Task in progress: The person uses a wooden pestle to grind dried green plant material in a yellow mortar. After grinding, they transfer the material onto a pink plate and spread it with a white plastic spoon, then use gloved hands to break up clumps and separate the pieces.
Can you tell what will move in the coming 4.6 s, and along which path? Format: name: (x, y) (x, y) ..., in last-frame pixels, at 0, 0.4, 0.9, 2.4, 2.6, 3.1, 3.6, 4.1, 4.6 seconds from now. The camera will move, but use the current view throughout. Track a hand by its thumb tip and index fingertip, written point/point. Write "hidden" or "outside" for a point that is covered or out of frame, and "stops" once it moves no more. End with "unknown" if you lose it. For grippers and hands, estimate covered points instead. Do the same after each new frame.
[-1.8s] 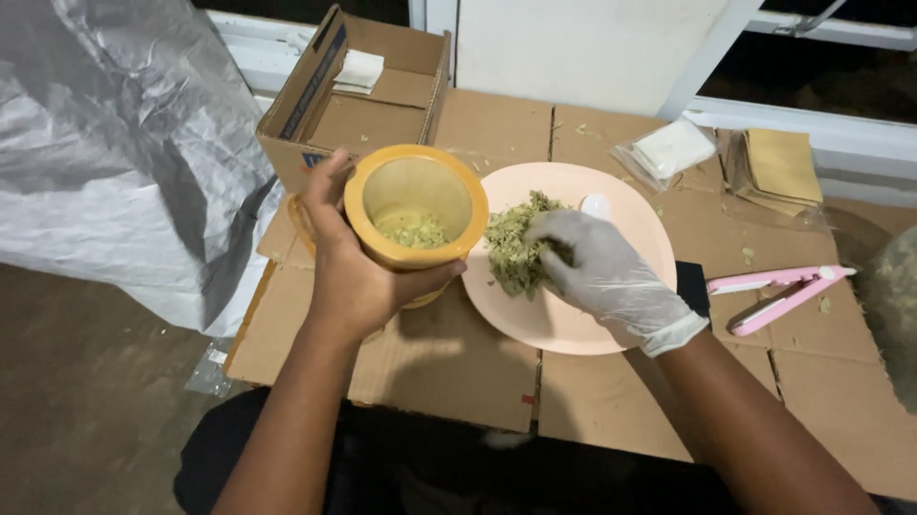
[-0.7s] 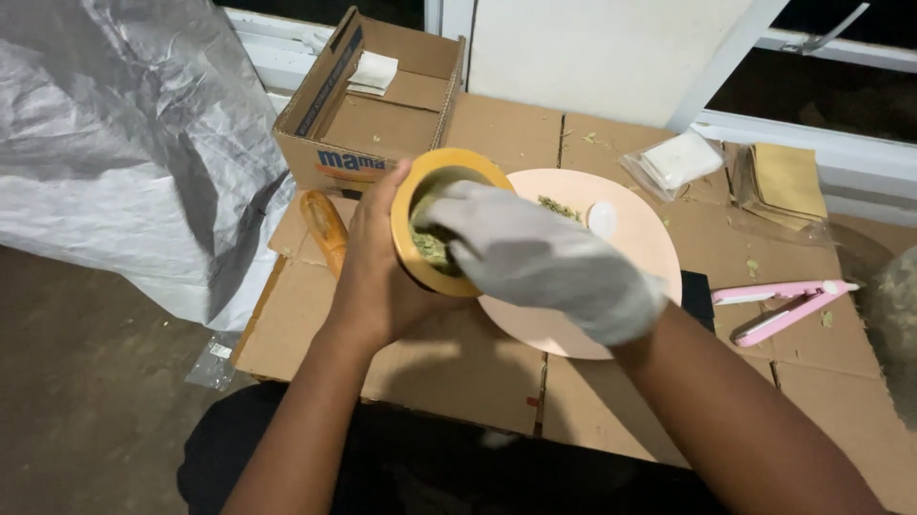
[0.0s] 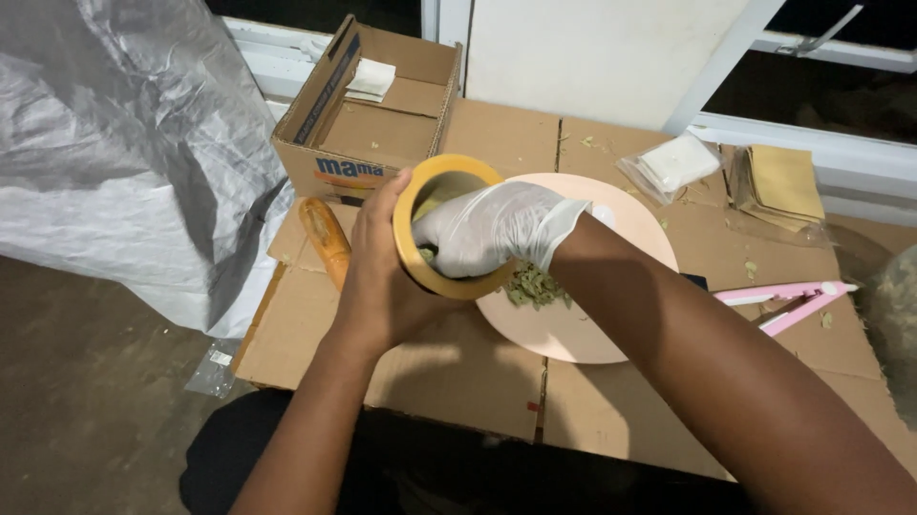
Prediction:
yellow mortar: (444, 232) (435, 221) (425, 209) (418, 228) (422, 220) (430, 210) (441, 215) (441, 216) (473, 175)
pile of dried green leaves: (536, 279) (536, 279) (536, 279) (536, 279) (536, 279) (536, 279) (545, 258) (547, 255) (570, 260)
left hand: (490, 291)/(403, 172) (491, 277)/(394, 160) (479, 264)/(385, 143) (478, 271)/(382, 150) (484, 271)/(387, 148) (473, 264)/(372, 151) (484, 269)/(379, 159) (483, 279)/(381, 161) (510, 259)/(478, 111)
right hand: (483, 203)/(464, 207) (498, 214)/(488, 219) (422, 200)/(421, 215) (393, 183)/(411, 214) (398, 122)/(436, 181) (552, 117)/(568, 177) (542, 226)/(537, 237) (558, 239)/(541, 235) (592, 203)/(581, 191)

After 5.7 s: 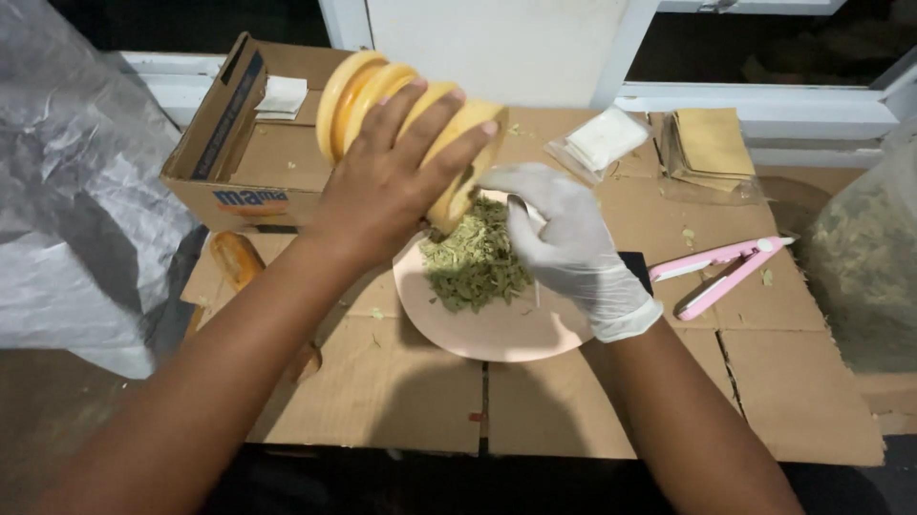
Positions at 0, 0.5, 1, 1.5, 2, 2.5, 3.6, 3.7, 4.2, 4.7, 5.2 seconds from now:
yellow mortar: (408, 136) (427, 128) (446, 129) (451, 155) (454, 179) (452, 131) (401, 181) (363, 193) (307, 235) (284, 237) (273, 245)
left hand: (402, 199)/(489, 135) (422, 196)/(495, 180) (455, 180)/(518, 179) (493, 211)/(380, 98) (482, 255)/(391, 130) (446, 162)/(535, 191) (442, 231)/(305, 118) (405, 242)/(255, 130) (334, 275)/(209, 189) (325, 290)/(126, 191) (454, 260)/(460, 211)
right hand: (514, 209)/(480, 192) (372, 205)/(338, 187) (240, 206)/(219, 197) (492, 150)/(512, 101) (504, 164)/(498, 103) (495, 231)/(466, 221) (430, 158)/(438, 103) (385, 173)/(417, 106) (314, 228)/(339, 162) (312, 229)/(334, 163) (477, 222)/(486, 169)

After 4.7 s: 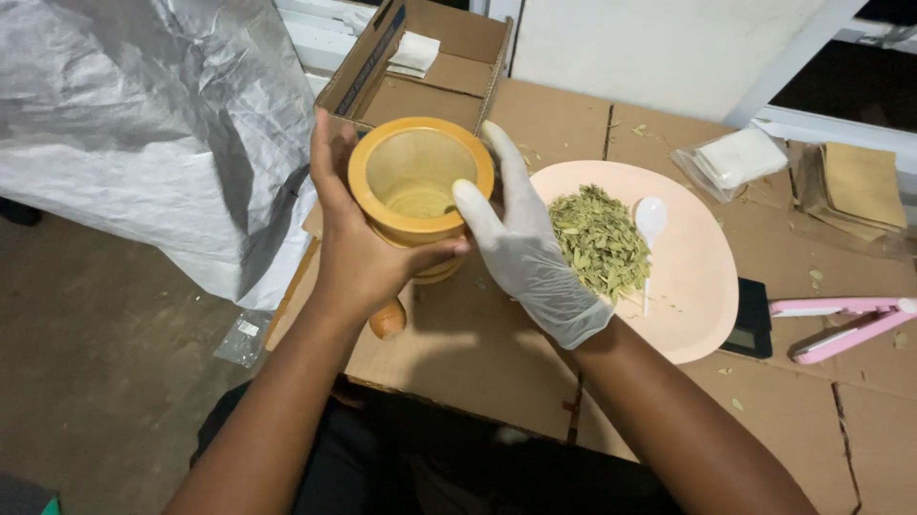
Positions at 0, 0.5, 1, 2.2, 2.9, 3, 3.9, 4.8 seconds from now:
pink plate: (628, 260) (628, 260) (628, 260) (657, 248) (653, 247) (638, 246) (637, 269) (634, 269)
white plastic spoon: (649, 240) (649, 240) (649, 235) (646, 178) (583, 169) (579, 171) (586, 206) (555, 179)
pile of dried green leaves: (598, 240) (598, 240) (598, 240) (661, 260) (646, 256) (633, 255) (627, 280) (627, 294)
left hand: (466, 250)/(317, 116) (599, 247)/(613, 199) (587, 202)/(583, 173) (637, 205)/(612, 193) (581, 182)/(576, 189) (577, 185)/(571, 192) (575, 205)/(575, 224) (548, 184)/(558, 199)
right hand: (463, 188)/(488, 128) (615, 214)/(629, 163) (646, 283)/(659, 253) (673, 213)/(677, 189) (707, 211)/(705, 192) (688, 217)/(687, 199) (684, 235)/(685, 197) (618, 230)/(592, 202)

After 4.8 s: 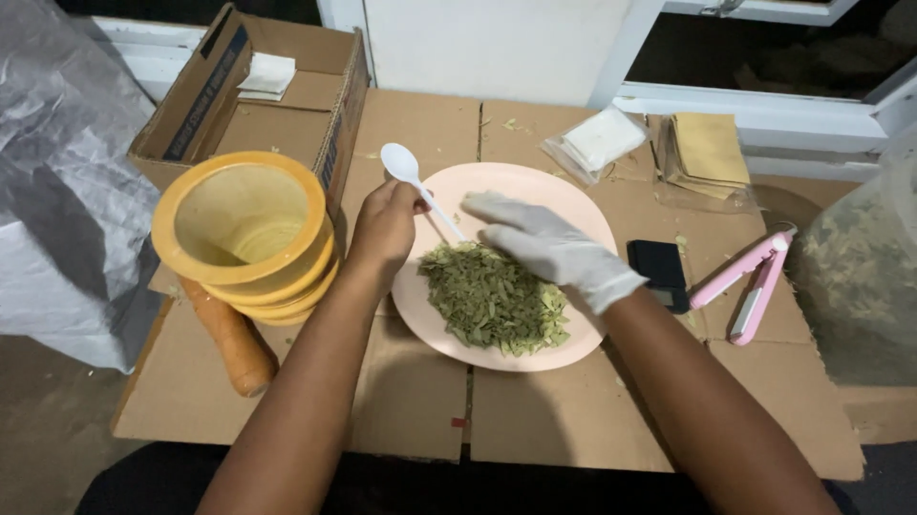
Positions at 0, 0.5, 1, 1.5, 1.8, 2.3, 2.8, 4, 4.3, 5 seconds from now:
white plastic spoon: (420, 186) (420, 187) (453, 174) (483, 213) (487, 224) (476, 230) stops
left hand: (415, 192)/(431, 205) (416, 197)/(430, 207) (455, 197)/(459, 201) (442, 197)/(420, 158) (482, 241)/(487, 185) (463, 282)/(470, 244) (438, 232)/(446, 221) (462, 248)/(462, 242) (446, 240)/(449, 239) (451, 245)/(457, 244)
right hand: (482, 230)/(460, 204) (506, 232)/(480, 203) (489, 236)/(487, 194) (515, 224)/(510, 212) (534, 216)/(517, 204) (566, 281)/(573, 267) (552, 273)/(561, 268) (533, 252)/(527, 245) (544, 305)/(548, 280) (532, 299)/(537, 291)

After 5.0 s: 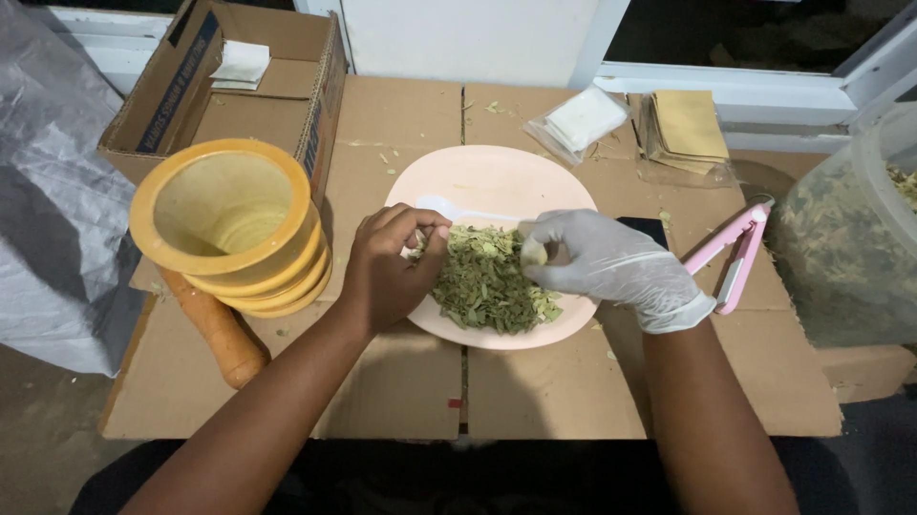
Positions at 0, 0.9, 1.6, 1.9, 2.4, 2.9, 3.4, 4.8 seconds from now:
left hand: (441, 231)/(446, 229) (481, 259)/(475, 243) (464, 244)/(465, 241) (465, 248)/(466, 236) (460, 289)/(443, 232) (488, 319)/(468, 228) (479, 305)/(472, 240) (477, 278)/(475, 246)
right hand: (523, 280)/(528, 272) (506, 252)/(506, 247) (504, 233)/(504, 228) (518, 194)/(518, 190) (504, 218)/(489, 202) (456, 299)/(453, 226) (492, 312)/(474, 240) (501, 264)/(489, 248)

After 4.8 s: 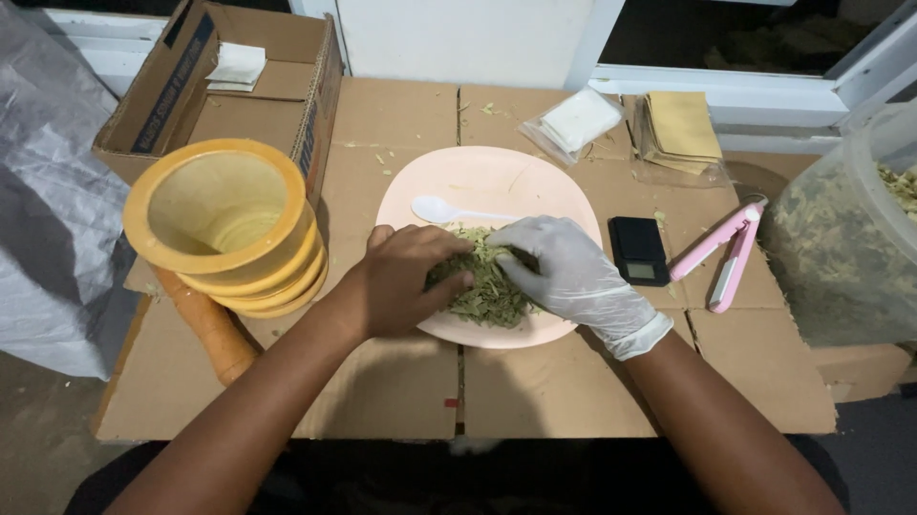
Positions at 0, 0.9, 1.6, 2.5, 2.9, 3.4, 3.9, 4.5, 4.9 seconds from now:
left hand: (472, 279)/(469, 247) (458, 251)/(457, 251) (467, 247)/(474, 228) (457, 238)/(464, 222) (455, 256)/(464, 244) (469, 259)/(470, 252) (468, 302)/(457, 252) (455, 254)/(462, 235) (455, 242)/(461, 231)
right hand: (496, 264)/(484, 248) (503, 243)/(487, 229) (494, 245)/(478, 228) (495, 221)/(488, 216) (475, 177)/(476, 175) (488, 190)/(478, 183) (502, 306)/(490, 253) (531, 256)/(506, 223) (530, 257)/(501, 225)

